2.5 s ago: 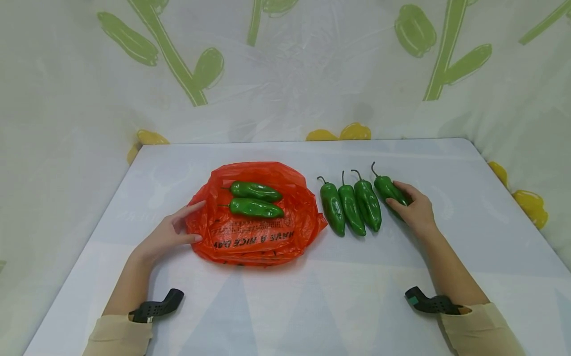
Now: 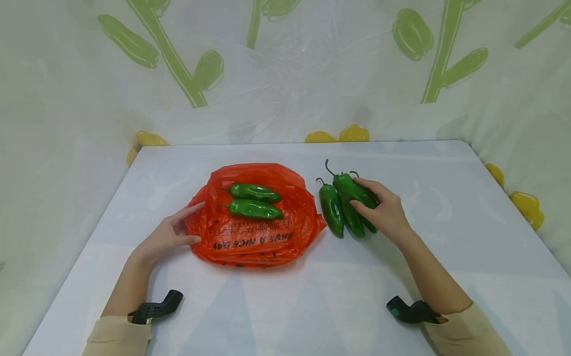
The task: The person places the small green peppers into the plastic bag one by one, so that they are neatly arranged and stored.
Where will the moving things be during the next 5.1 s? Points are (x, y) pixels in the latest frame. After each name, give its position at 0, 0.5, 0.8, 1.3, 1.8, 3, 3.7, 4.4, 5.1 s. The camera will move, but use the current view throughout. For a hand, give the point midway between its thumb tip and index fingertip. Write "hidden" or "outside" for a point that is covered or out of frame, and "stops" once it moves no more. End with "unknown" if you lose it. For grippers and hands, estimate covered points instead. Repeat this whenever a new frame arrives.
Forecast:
green pepper: (353, 192) (335, 192) (322, 192) (297, 198) (271, 206) (249, 223) stops
right hand: (352, 191) (333, 192) (319, 193) (292, 198) (267, 208) (243, 224) (242, 224) (245, 220) (262, 217)

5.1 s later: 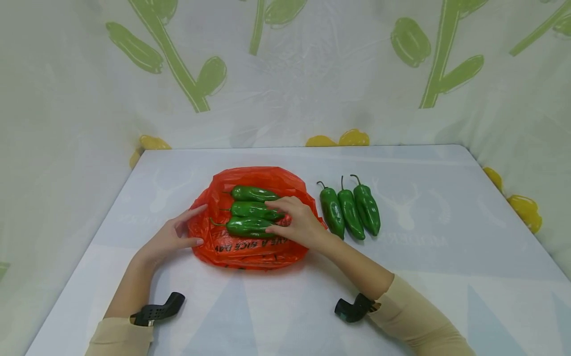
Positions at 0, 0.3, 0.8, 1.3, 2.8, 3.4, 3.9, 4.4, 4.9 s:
green pepper: (368, 209) (368, 209) (368, 209) (368, 209) (368, 209) (367, 207) (371, 201) (372, 199) (369, 195)
right hand: (264, 219) (274, 215) (293, 208) (312, 203) (368, 193) (365, 198) (368, 198) (370, 195) (367, 193)

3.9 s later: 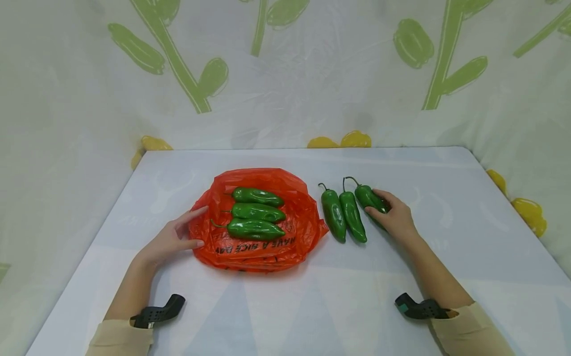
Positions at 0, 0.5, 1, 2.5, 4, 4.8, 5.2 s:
green pepper: (373, 204) (374, 202) (371, 197) (344, 196) (282, 216) (257, 239) (259, 244)
right hand: (370, 200) (372, 197) (369, 195) (341, 194) (280, 218) (253, 241) (254, 246)

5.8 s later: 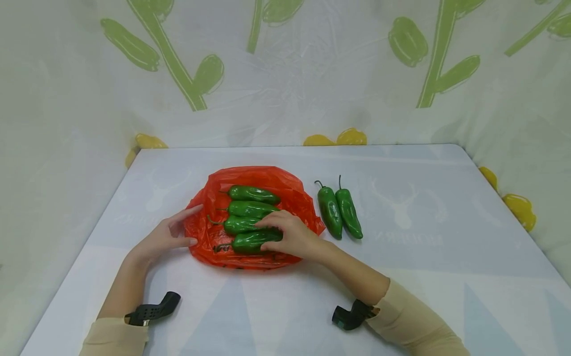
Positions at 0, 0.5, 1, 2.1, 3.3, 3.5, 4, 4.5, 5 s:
green pepper: (348, 213) (348, 213) (348, 213) (348, 213) (356, 206) (358, 205) (353, 203) (340, 200) (315, 197)
right hand: (256, 238) (272, 231) (297, 218) (341, 209) (352, 205) (354, 203) (349, 202) (334, 199) (311, 197)

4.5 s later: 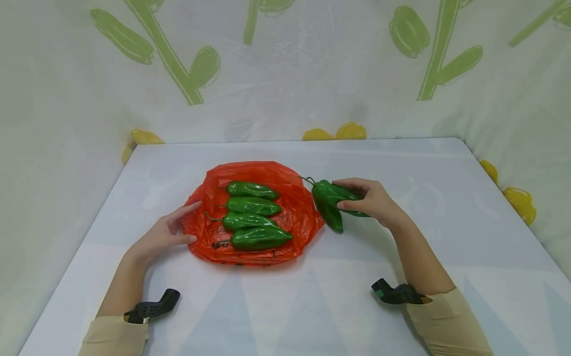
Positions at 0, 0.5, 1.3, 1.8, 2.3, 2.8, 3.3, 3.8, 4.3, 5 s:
green pepper: (340, 197) (314, 194) (271, 196) (255, 195) (252, 194) (261, 192) (270, 194) stops
right hand: (334, 195) (310, 193) (268, 196) (252, 195) (249, 192) (251, 189) (260, 188) (278, 187) (304, 187) (321, 194)

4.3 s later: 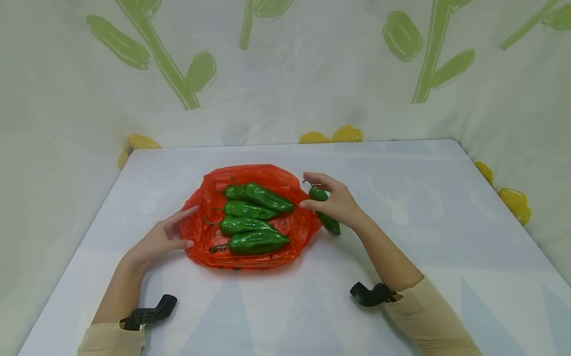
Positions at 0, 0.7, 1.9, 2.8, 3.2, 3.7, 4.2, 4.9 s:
green pepper: (325, 211) (325, 211) (329, 202) (337, 192) (332, 190) (337, 190) (309, 195) (270, 208)
right hand: (301, 189) (317, 196) (321, 202) (328, 194) (325, 192) (326, 193) (298, 197) (264, 207)

